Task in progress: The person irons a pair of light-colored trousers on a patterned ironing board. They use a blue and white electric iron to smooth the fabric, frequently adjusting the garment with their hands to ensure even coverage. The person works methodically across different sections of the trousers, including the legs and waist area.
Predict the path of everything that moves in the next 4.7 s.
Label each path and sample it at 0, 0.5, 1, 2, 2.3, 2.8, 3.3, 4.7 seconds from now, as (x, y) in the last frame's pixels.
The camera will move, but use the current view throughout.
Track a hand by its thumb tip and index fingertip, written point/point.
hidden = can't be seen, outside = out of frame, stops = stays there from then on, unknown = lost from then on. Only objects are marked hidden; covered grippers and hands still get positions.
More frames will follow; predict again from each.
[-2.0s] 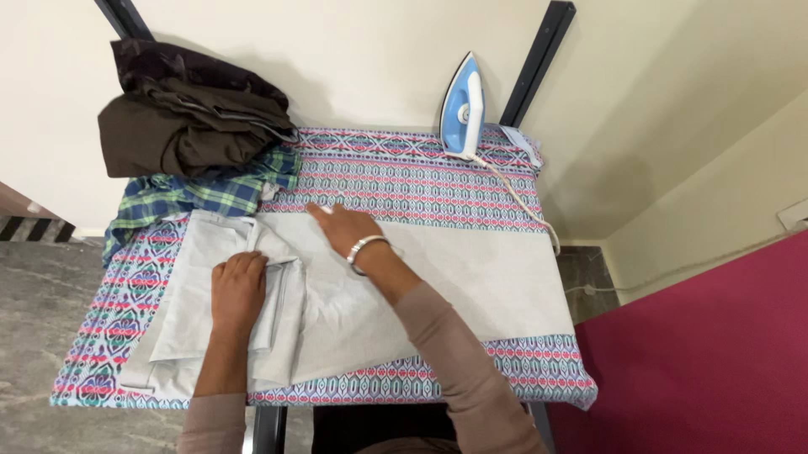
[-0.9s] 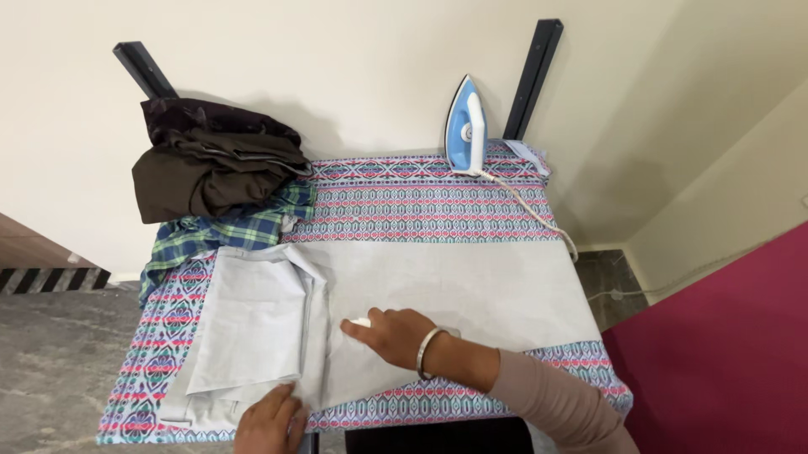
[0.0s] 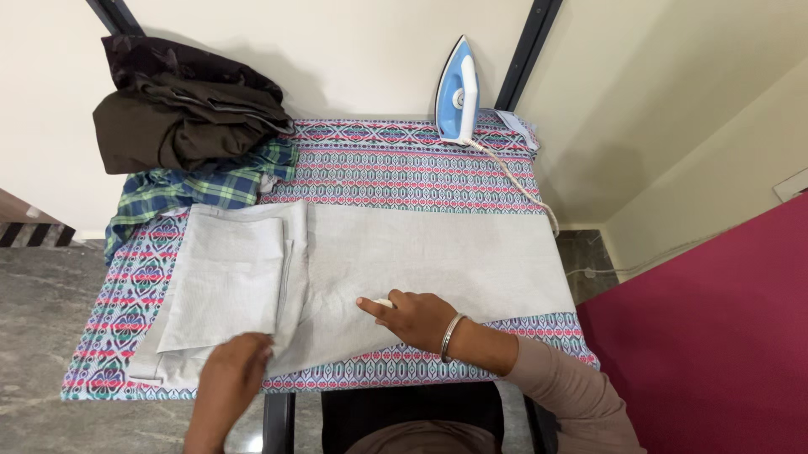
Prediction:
small clear spray bottle: (383, 304) (291, 346) (337, 309) (420, 240) (399, 204) (302, 146) (306, 148) (303, 154)
left hand: (265, 352)/(265, 342) (230, 299)/(236, 290) (235, 321)/(238, 317) (412, 273)/(407, 250) (400, 229)/(393, 206) (315, 160)/(298, 153) (321, 166)/(298, 155) (307, 244)/(315, 233)
right hand: (379, 323)/(357, 298) (302, 356)/(263, 360) (347, 319)/(317, 315) (414, 251)/(425, 204) (424, 239)/(444, 194) (415, 241)/(435, 196) (407, 245)/(427, 200) (438, 200)/(446, 180)

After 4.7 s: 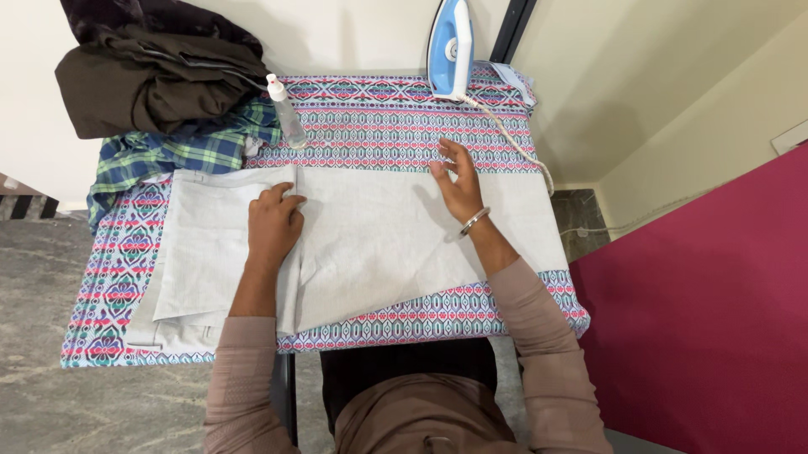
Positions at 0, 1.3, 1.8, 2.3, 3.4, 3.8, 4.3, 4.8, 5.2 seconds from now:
blue and white electric iron: (449, 48) (453, 54) (456, 58) (538, 82) (336, 233) (290, 200) (283, 189) (351, 217) (289, 189)
light grey trousers: (347, 246) (347, 246) (347, 246) (347, 246) (334, 256) stops
left hand: (295, 213)/(303, 201) (301, 217)/(293, 209) (302, 214)/(293, 206) (298, 207)/(296, 201) (263, 208)/(258, 195) (251, 203)/(240, 202) stops
right hand: (433, 163)/(441, 141) (452, 85)/(468, 73) (456, 83)/(465, 75) (557, 80)/(556, 93) (314, 219)/(337, 213) (263, 180)/(283, 176) (258, 173)/(279, 168) (334, 203)/(357, 194) (265, 175)/(283, 161)

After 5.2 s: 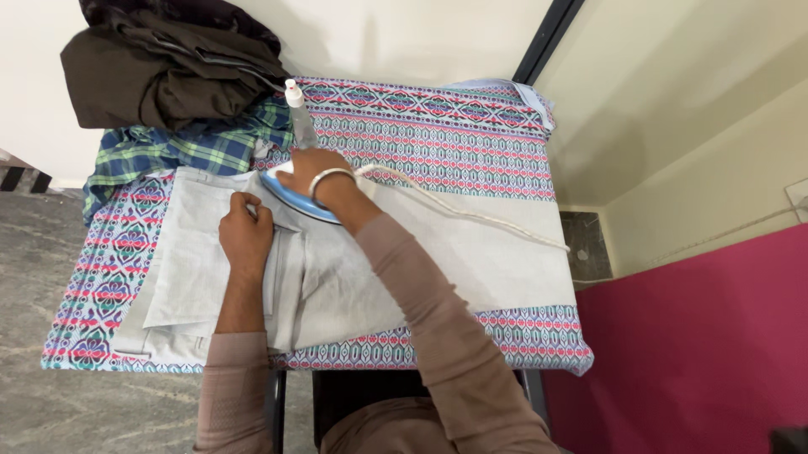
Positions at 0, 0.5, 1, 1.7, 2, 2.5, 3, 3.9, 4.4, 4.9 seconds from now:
blue and white electric iron: (303, 193) (342, 196) (373, 209) (333, 217) (372, 260) (376, 272) (307, 310) (285, 327) (355, 295) (325, 322)
light grey trousers: (345, 259) (351, 259) (347, 260) (352, 268) (356, 267) (363, 267) (348, 261) (355, 260) stops
left hand: (261, 203)/(256, 200) (267, 206)/(260, 204) (267, 208)/(260, 204) (276, 208)/(264, 205) (292, 221)/(277, 201) (313, 368)/(289, 341) (234, 302)/(227, 295) (233, 293)/(237, 297) (216, 296)/(218, 293) (247, 316)/(242, 310)
right hand: (278, 175)/(296, 161) (321, 181)/(341, 173) (353, 191)/(373, 175) (311, 204)/(330, 191) (352, 252)/(374, 239) (362, 282)/(379, 262) (282, 328)/(295, 300) (254, 357)/(279, 335) (334, 309)/(353, 286) (302, 345)/(326, 319)

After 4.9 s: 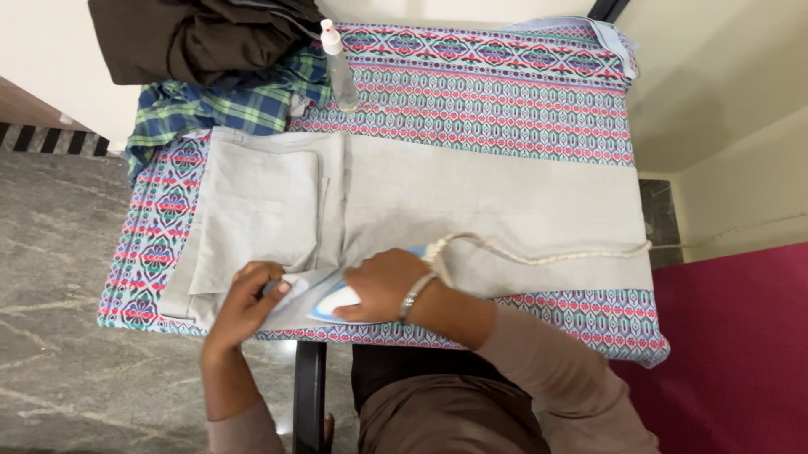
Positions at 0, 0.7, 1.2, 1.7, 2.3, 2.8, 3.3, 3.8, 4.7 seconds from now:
blue and white electric iron: (362, 293) (395, 269) (388, 270) (381, 251) (413, 256) (412, 250) (390, 237) (386, 218) (408, 239)
left hand: (286, 284)/(281, 277) (279, 295)/(277, 291) (276, 299)/(276, 296) (278, 300)/(278, 295) (286, 306)/(287, 298) (285, 300)/(287, 293) (310, 260)/(299, 258) (327, 225)/(306, 194) (329, 227)/(309, 196)
right hand: (339, 316)/(363, 289) (373, 282)/(396, 258) (367, 278)/(393, 258) (351, 263)/(377, 244) (384, 253)/(418, 240) (384, 245)/(418, 233) (365, 234)/(374, 207) (362, 204)/(376, 191) (386, 227)/(398, 213)

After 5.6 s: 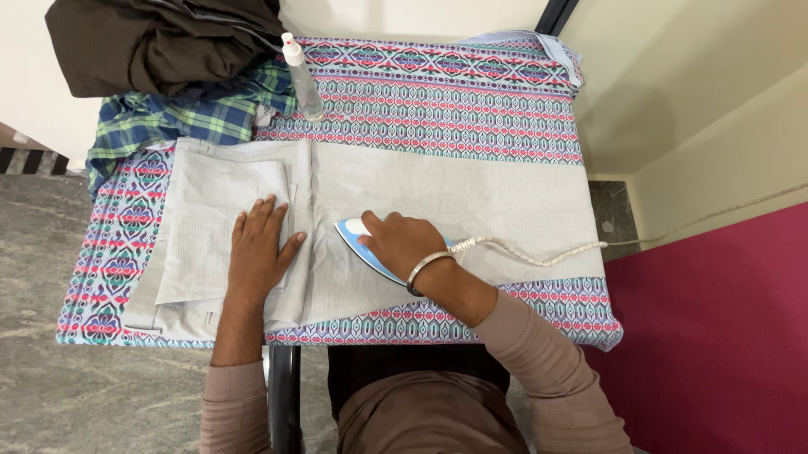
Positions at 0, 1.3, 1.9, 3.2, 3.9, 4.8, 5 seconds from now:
blue and white electric iron: (381, 248) (362, 252) (387, 249) (369, 237) (375, 241) (376, 244) (380, 249)
right hand: (361, 239)/(373, 225) (340, 247)/(348, 229) (370, 244)/(376, 227) (355, 239)/(354, 220) (361, 241)/(362, 220) (365, 245)/(360, 218) (379, 251)/(368, 222)

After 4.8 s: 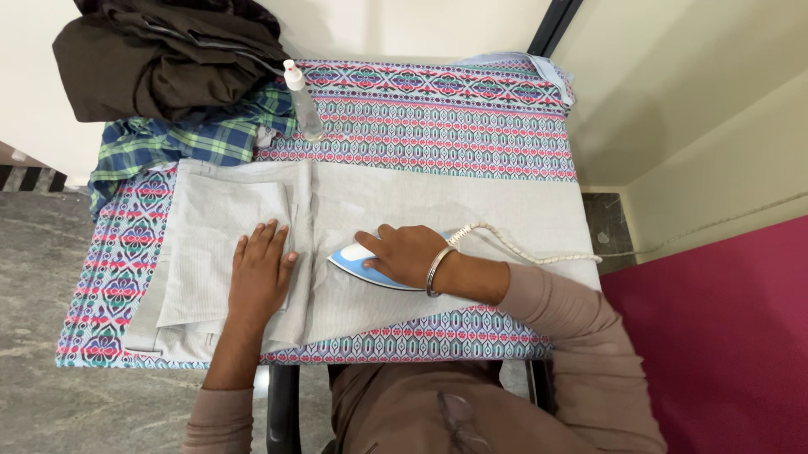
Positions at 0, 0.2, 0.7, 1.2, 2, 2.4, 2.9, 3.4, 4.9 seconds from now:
blue and white electric iron: (377, 264) (382, 268) (376, 264) (379, 267) (329, 209) (349, 225) (312, 194) (383, 231) (374, 238)
left hand: (294, 253)/(283, 227) (293, 253)/(283, 230) (300, 234)/(282, 235) (318, 197)/(293, 195) (284, 197)/(270, 211) (267, 198)/(245, 168) (262, 193)/(253, 189) (261, 192)/(265, 188) (265, 198)/(266, 192)
right hand: (367, 264)/(362, 237) (381, 270)/(370, 242) (369, 272)/(358, 243) (365, 272)/(381, 251) (307, 199)/(327, 187) (332, 215)/(348, 200) (290, 180)/(308, 169) (367, 223)/(388, 209) (359, 229)/(379, 214)

